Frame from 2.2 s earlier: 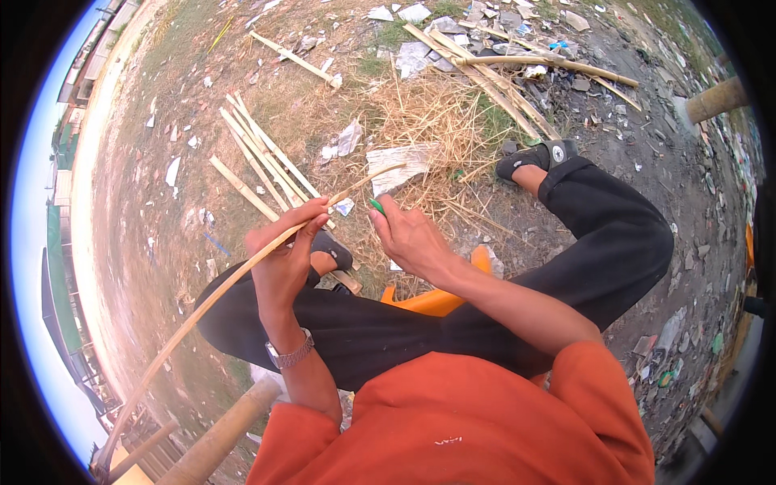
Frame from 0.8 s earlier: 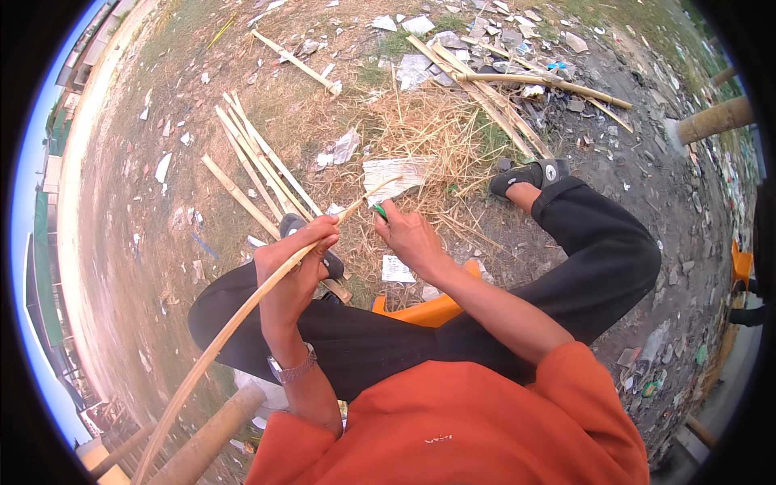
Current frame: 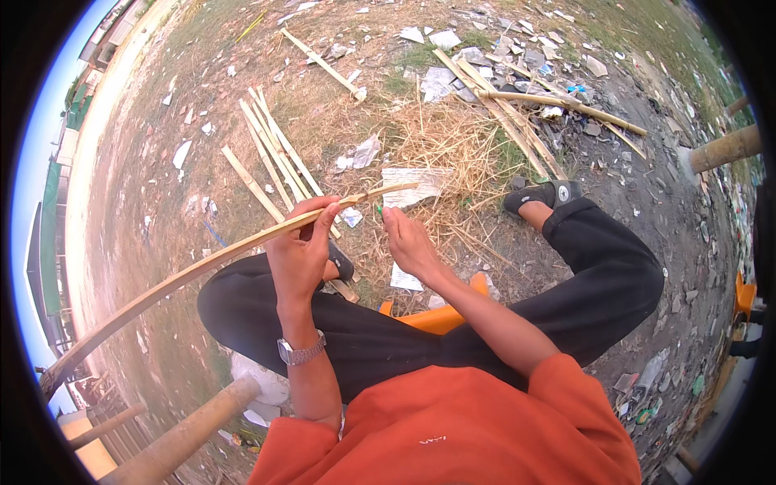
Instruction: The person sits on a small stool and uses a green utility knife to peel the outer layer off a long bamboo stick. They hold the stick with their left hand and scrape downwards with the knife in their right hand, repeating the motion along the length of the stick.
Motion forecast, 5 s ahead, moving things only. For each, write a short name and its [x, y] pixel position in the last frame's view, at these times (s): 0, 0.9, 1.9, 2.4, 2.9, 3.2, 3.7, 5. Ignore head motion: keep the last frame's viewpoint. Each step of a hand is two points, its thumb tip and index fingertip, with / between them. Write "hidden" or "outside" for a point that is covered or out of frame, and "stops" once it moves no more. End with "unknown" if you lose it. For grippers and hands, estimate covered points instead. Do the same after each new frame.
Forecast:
long bamboo stick with a whittled end: [224, 255] [219, 245] [239, 244] [257, 235] [244, 249] [240, 248] [240, 233] [264, 254]
green utility knife: [381, 211] [384, 212] [404, 199] [406, 197] [374, 213] [370, 214] [390, 206] [417, 197]
left hand: [330, 209]/[330, 202] [323, 200]/[321, 199] [341, 196]/[338, 192] [331, 196]/[330, 194] [339, 198]/[335, 194] [337, 194]/[333, 192] [339, 191]/[336, 190] [351, 199]/[349, 195]
right hand: [384, 211]/[389, 223] [379, 215]/[393, 222] [407, 197]/[415, 211] [408, 195]/[408, 215] [377, 212]/[386, 230] [372, 212]/[382, 227] [393, 212]/[400, 227] [418, 198]/[425, 213]

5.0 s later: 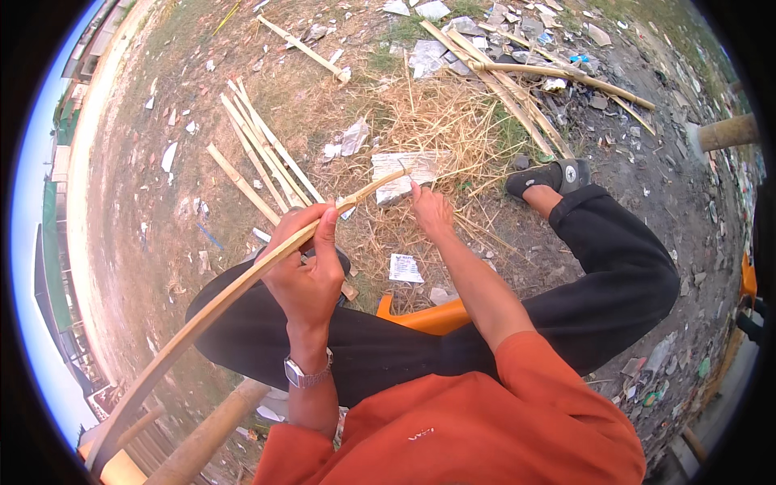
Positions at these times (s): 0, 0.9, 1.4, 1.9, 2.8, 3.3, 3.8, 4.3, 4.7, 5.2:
long bamboo stick with a whittled end: [238, 287] [232, 295] [226, 292] [259, 282] [214, 301] [220, 297] [228, 299] [229, 298] [200, 284] [199, 280]
green utility knife: [412, 183] [375, 202] [395, 191] [409, 184] [386, 202] [402, 202] [389, 201] [396, 195] [374, 190] [417, 192]
left hand: [327, 213]/[324, 208] [322, 233]/[321, 224] [325, 228]/[328, 216] [326, 231]/[329, 220] [332, 232]/[333, 221] [337, 232]/[338, 221] [334, 237]/[335, 229] [335, 237]/[334, 228] [316, 224]/[320, 216] [323, 223]/[328, 213]
right hand: [414, 185]/[422, 199] [377, 201]/[390, 215] [402, 192]/[405, 215] [412, 183]/[420, 202] [385, 204]/[397, 227] [398, 200]/[407, 230] [392, 202]/[405, 230] [393, 196]/[404, 223] [374, 191]/[388, 209] [416, 192]/[427, 213]

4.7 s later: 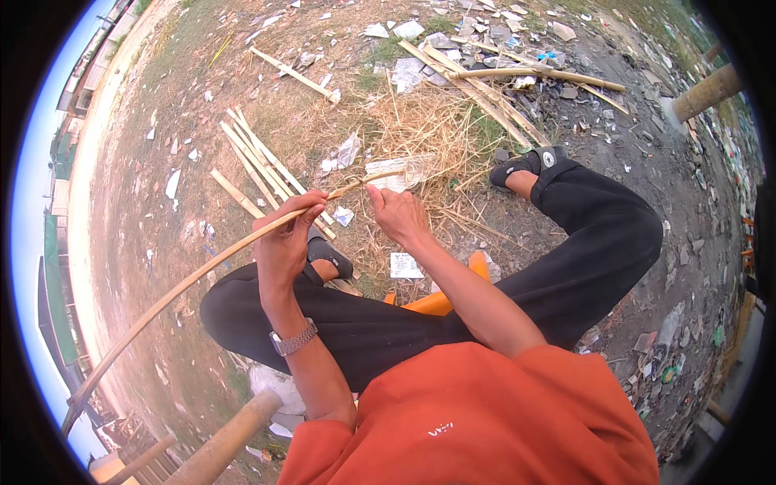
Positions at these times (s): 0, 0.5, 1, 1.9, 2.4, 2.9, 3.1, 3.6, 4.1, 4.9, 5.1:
long bamboo stick with a whittled end: [218, 259] [217, 257] [226, 247] [218, 231] [216, 239] [232, 241] [223, 231] [211, 232] [209, 221] [199, 214] [182, 190]
green utility knife: [369, 188] [407, 190] [396, 179] [404, 187] [391, 193] [410, 191] [398, 188] [355, 193] [365, 196] [368, 190] [390, 192]
left hand: [320, 205]/[322, 198] [326, 203]/[329, 195] [334, 195]/[336, 190] [309, 189]/[310, 186] [314, 192]/[316, 189] [303, 196]/[306, 192] [292, 190]/[293, 189] [301, 187]/[299, 188] [297, 183]/[295, 184] [293, 183]/[291, 184] [311, 177]/[307, 177]
right hand: [368, 187]/[382, 206] [406, 190]/[419, 210] [397, 178]/[405, 200] [402, 184]/[412, 194] [388, 190]/[397, 196] [409, 190]/[420, 194] [393, 191]/[403, 194] [357, 202]/[368, 203] [364, 203]/[374, 202] [367, 198]/[377, 196] [392, 194]/[401, 195]

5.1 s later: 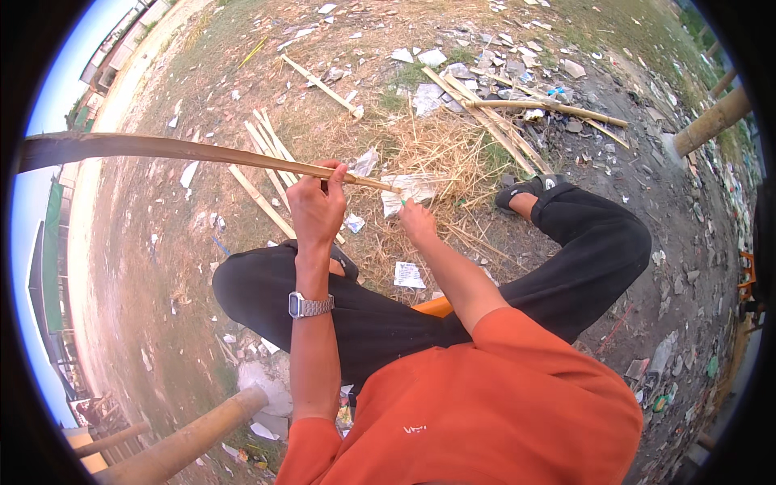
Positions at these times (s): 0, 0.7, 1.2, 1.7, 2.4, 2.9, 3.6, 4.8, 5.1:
long bamboo stick with a whittled end: [224, 155] [251, 157] [249, 181] [273, 214] [243, 166] [239, 151] [243, 157] [245, 150] [251, 149]
green utility knife: [404, 204] [409, 204] [411, 202] [405, 203] [404, 172] [368, 187] [373, 187] [411, 205] [401, 190]
left hand: [345, 166]/[340, 167] [349, 159]/[346, 160] [349, 164]/[345, 163] [357, 174]/[357, 172] [318, 159]/[315, 162] [330, 158]/[328, 160] [342, 163]/[339, 163] [346, 157]/[344, 156] [343, 155]/[340, 155]
right hand: [405, 205]/[413, 208] [405, 204]/[412, 210] [409, 203]/[417, 206] [407, 210]/[413, 212] [399, 177]/[407, 183] [368, 196]/[378, 201] [372, 192]/[382, 196] [408, 209]/[415, 214] [401, 194]/[403, 189]

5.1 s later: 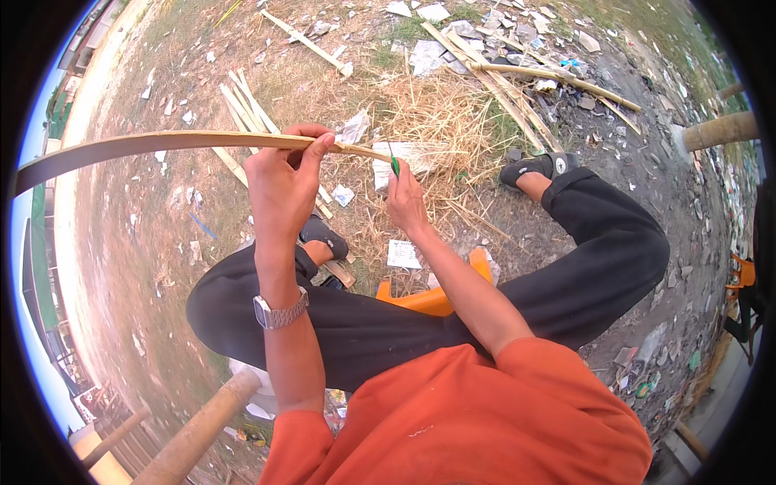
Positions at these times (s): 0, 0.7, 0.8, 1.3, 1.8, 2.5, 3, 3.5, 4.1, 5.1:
long bamboo stick with a whittled end: [207, 139] [210, 148] [210, 151] [197, 145] [213, 137] [201, 140] [181, 129] [188, 187] [194, 151] [195, 157]
green utility knife: [395, 166] [401, 174] [405, 176] [399, 168] [400, 165] [400, 172] [398, 165] [399, 176] [404, 149] [377, 180]
left hand: [327, 137]/[324, 136] [333, 139]/[332, 137] [336, 142]/[333, 140] [328, 141]/[326, 137] [340, 135]/[337, 131] [333, 143]/[331, 139] [305, 134]/[305, 131] [289, 164]/[290, 163] [294, 141]/[292, 141] [311, 151]/[310, 145]
right hand: [396, 171]/[398, 164] [402, 183]/[410, 184] [404, 184]/[412, 187] [396, 175]/[404, 180] [399, 177]/[407, 179] [409, 184]/[409, 183] [397, 173]/[405, 176] [397, 178]/[405, 183] [401, 154]/[404, 162] [374, 188]/[383, 189]

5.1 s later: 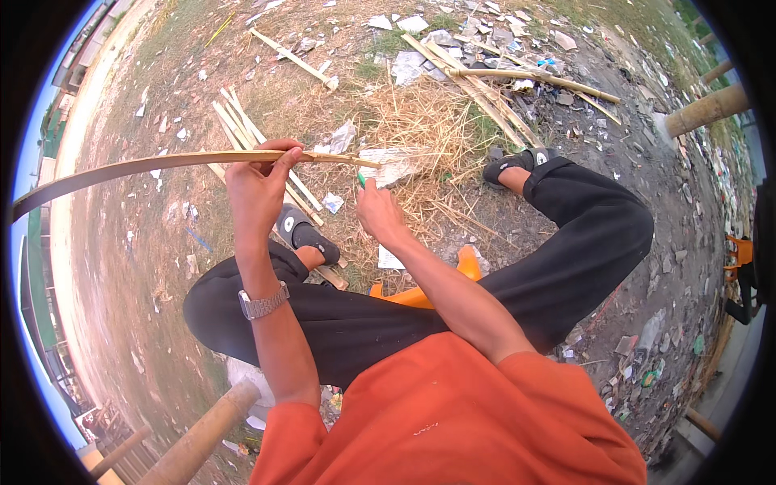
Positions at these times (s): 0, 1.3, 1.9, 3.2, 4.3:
long bamboo stick with a whittled end: [194, 159] [192, 147] [178, 103] [213, 134] [215, 126]
green utility knife: [363, 182] [335, 177] [368, 152] [389, 189] [370, 176]
left hand: [298, 151]/[297, 147] [284, 144]/[281, 146] [294, 140]/[293, 139] [315, 133]/[316, 131] [294, 128]/[299, 128]
right hand: [360, 189]/[369, 191] [337, 190]/[346, 186] [359, 160]/[362, 166] [391, 201]/[394, 195] [367, 184]/[378, 187]

